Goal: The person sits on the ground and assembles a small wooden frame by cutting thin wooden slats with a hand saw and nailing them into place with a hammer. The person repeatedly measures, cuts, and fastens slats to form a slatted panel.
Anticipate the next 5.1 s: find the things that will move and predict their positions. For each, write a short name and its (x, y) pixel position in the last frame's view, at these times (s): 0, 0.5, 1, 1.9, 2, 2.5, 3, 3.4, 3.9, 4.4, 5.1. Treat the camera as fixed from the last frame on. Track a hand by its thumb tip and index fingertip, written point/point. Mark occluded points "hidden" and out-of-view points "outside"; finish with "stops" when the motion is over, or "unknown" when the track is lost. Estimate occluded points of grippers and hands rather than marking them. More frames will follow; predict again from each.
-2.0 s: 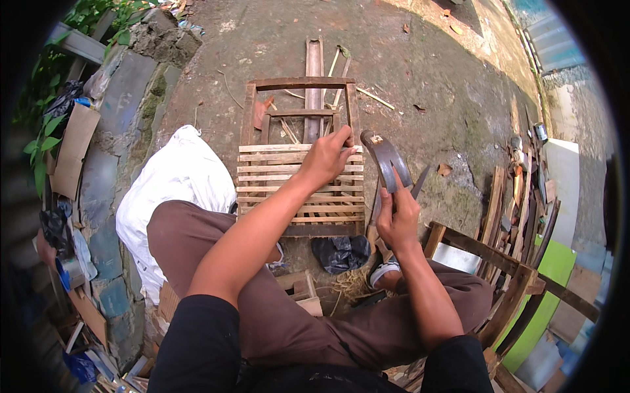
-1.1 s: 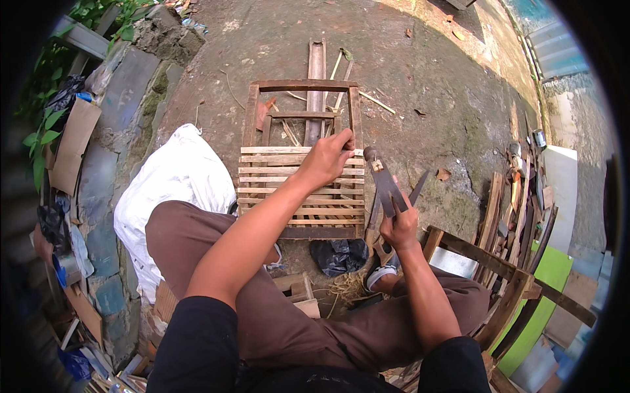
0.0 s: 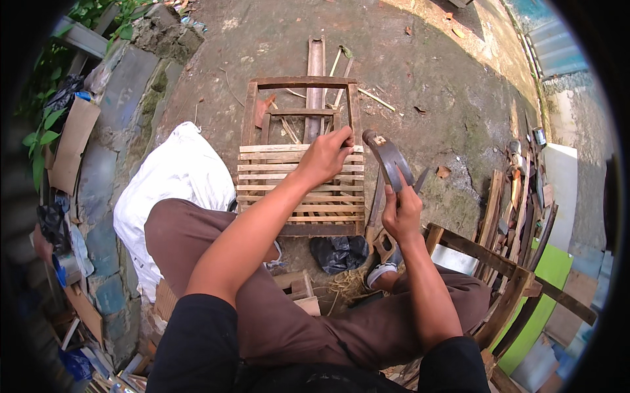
claw hammer with wooden handle: (390, 170) (394, 179) (384, 163) (386, 164) (392, 158) (474, 180) (487, 204) (484, 198) (440, 182) (382, 213) (367, 220)
left hand: (351, 149)/(348, 140) (352, 148)/(350, 139) (350, 149)/(347, 139) (348, 150)/(347, 140) (345, 146)/(344, 133) (239, 145)/(235, 140) (249, 140)/(242, 137) (246, 137)/(241, 135) (248, 135)/(245, 133) (242, 135)/(242, 134) (236, 138)/(236, 136)
right hand: (388, 186)/(390, 168) (388, 188)/(393, 166) (387, 179)/(389, 159) (387, 175)/(392, 154) (392, 168)/(397, 150) (480, 185)/(463, 151) (493, 193)/(470, 183) (491, 192)/(470, 180) (441, 175)/(432, 171) (382, 218)/(387, 208) (329, 261)/(334, 251)

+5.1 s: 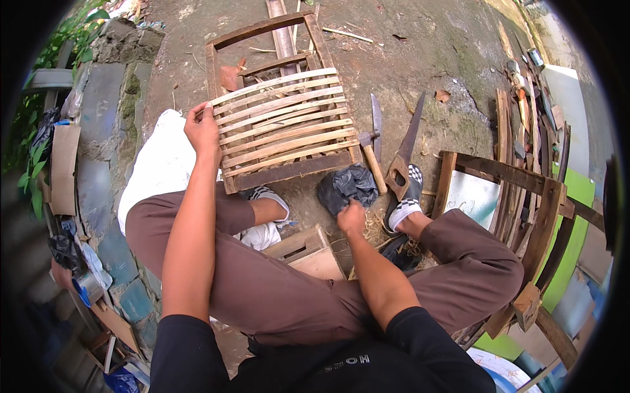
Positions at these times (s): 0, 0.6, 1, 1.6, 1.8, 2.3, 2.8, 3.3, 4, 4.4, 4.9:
small metal nail: hidden hidden hidden hidden hidden hidden hidden hidden hidden (357, 207) (383, 106)
left hand: (210, 104)/(210, 102) (204, 105)/(204, 104) (201, 105)/(201, 105) (204, 104)/(204, 104) (203, 105)/(203, 105) (205, 105)/(206, 104) (203, 104)/(204, 105) (208, 103)/(209, 103) (211, 101)/(212, 101) (213, 102)/(212, 100) (219, 105)/(228, 101)
right hand: (342, 211)/(346, 199) (355, 211)/(357, 205) (349, 208)/(353, 207) (355, 207)/(355, 208) (355, 205)/(355, 207) (352, 210)/(352, 210) (346, 208)/(349, 209) (354, 206)/(352, 205) (355, 207)/(361, 202) (361, 203)/(362, 201) (384, 113)/(389, 103)

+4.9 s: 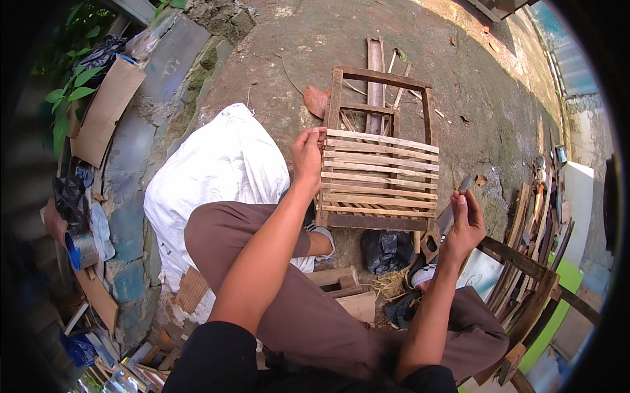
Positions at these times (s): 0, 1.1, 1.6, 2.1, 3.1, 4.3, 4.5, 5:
small metal nail: (460, 192) (342, 132) (340, 133) (338, 132) (335, 135) (348, 130) (348, 128) (339, 130)
left hand: (318, 130)/(326, 129) (327, 134)/(335, 136) (300, 129)/(322, 131) (307, 115)/(314, 118) (333, 138)/(337, 130) (326, 131)/(330, 125) (330, 132)/(335, 124) (322, 130)/(331, 120)
right hand: (460, 198)/(464, 190) (347, 136)/(347, 131) (346, 136)/(346, 131) (345, 137)/(344, 130) (340, 138)/(339, 133) (351, 131)/(353, 131) (354, 132)/(354, 127) (346, 137)/(343, 127)

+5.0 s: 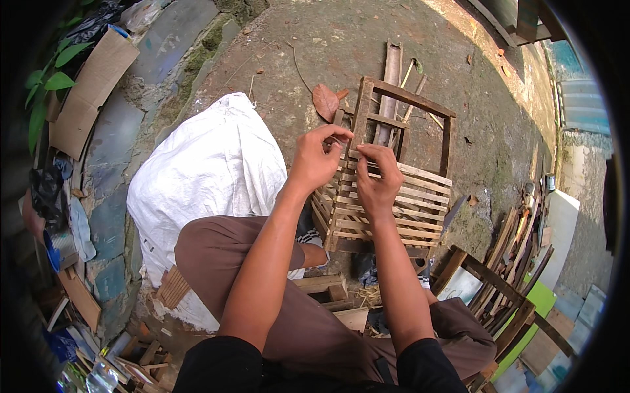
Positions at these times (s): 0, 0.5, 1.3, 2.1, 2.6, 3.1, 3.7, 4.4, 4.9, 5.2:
claw hammer with wooden handle: hidden hidden hidden hidden hidden hidden hidden (398, 229) (412, 226) (469, 227)
small metal nail: (357, 148) (356, 151) (355, 151) (356, 154) (355, 154) (354, 154) (346, 151) (320, 139) (333, 145) (344, 148)
left hand: (338, 146)/(350, 136) (339, 145)/(350, 136) (348, 156)/(356, 145) (348, 155)/(353, 146) (347, 155)/(353, 147) (350, 154)/(349, 148) (344, 151)/(341, 146) (319, 139)/(315, 138) (332, 144)/(328, 143) (341, 148)/(339, 145)
right hand: (363, 156)/(363, 147) (360, 156)/(363, 152) (359, 157)/(360, 152) (366, 166)/(360, 153) (364, 166)/(360, 154) (435, 175)/(440, 155) (441, 260)/(443, 252) (394, 239)/(403, 232) (407, 227)/(407, 230) (461, 225)/(456, 230)

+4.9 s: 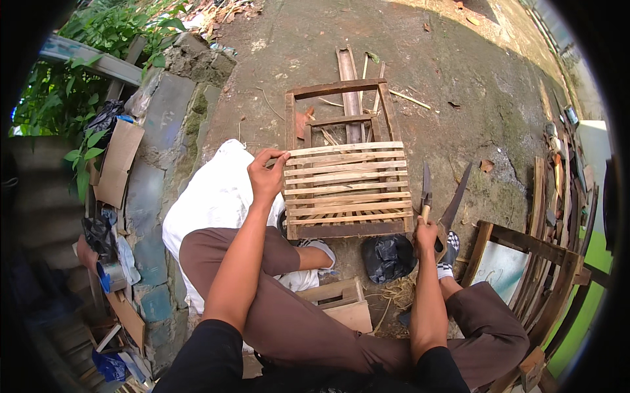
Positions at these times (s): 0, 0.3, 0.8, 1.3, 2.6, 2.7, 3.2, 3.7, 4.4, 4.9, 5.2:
claw hammer with wooden handle: (425, 214) (467, 190) (379, 180) (379, 186) (317, 162) (315, 165) (319, 159) (323, 168) (321, 165) (313, 161) (310, 155)
small metal nail: (288, 154) (297, 154) (299, 149) (300, 151) (302, 152) (302, 153) (303, 154) (304, 153) hidden hidden hidden
left hand: (287, 154)/(284, 154) (294, 154)/(292, 153) (298, 151)/(296, 149) (298, 152)/(298, 149) (299, 157)/(298, 151) (299, 157)/(298, 150) (300, 158)/(298, 151) (301, 158)/(302, 149) (304, 156)/(300, 142) stops
right hand: (420, 216)/(422, 220) (457, 190)/(455, 198) (367, 194)/(368, 190) (366, 198)/(366, 198) (319, 183)/(318, 149) (319, 183)/(318, 149) (321, 178)/(321, 142) (321, 185)/(331, 163) (320, 183)/(329, 159) (315, 182)/(318, 150) (310, 176)/(317, 148)

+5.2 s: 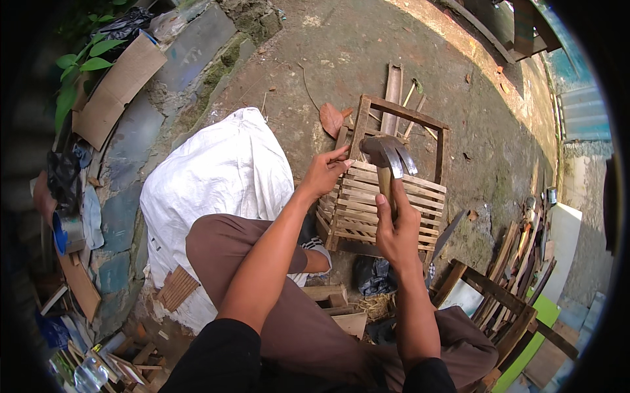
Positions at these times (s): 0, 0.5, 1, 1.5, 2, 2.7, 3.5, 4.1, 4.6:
claw hammer with wooden handle: (385, 176) (398, 171) (393, 166) (398, 162) (398, 164) (377, 194) (389, 198) (426, 193) (410, 205)
right hand: (381, 197)/(393, 172) (394, 190)/(405, 164) (390, 185)/(401, 156) (393, 182)/(402, 159) (394, 184)/(406, 154) (373, 209)/(383, 191) (384, 213)/(393, 199) (416, 199)/(432, 191) (400, 207)/(413, 196)

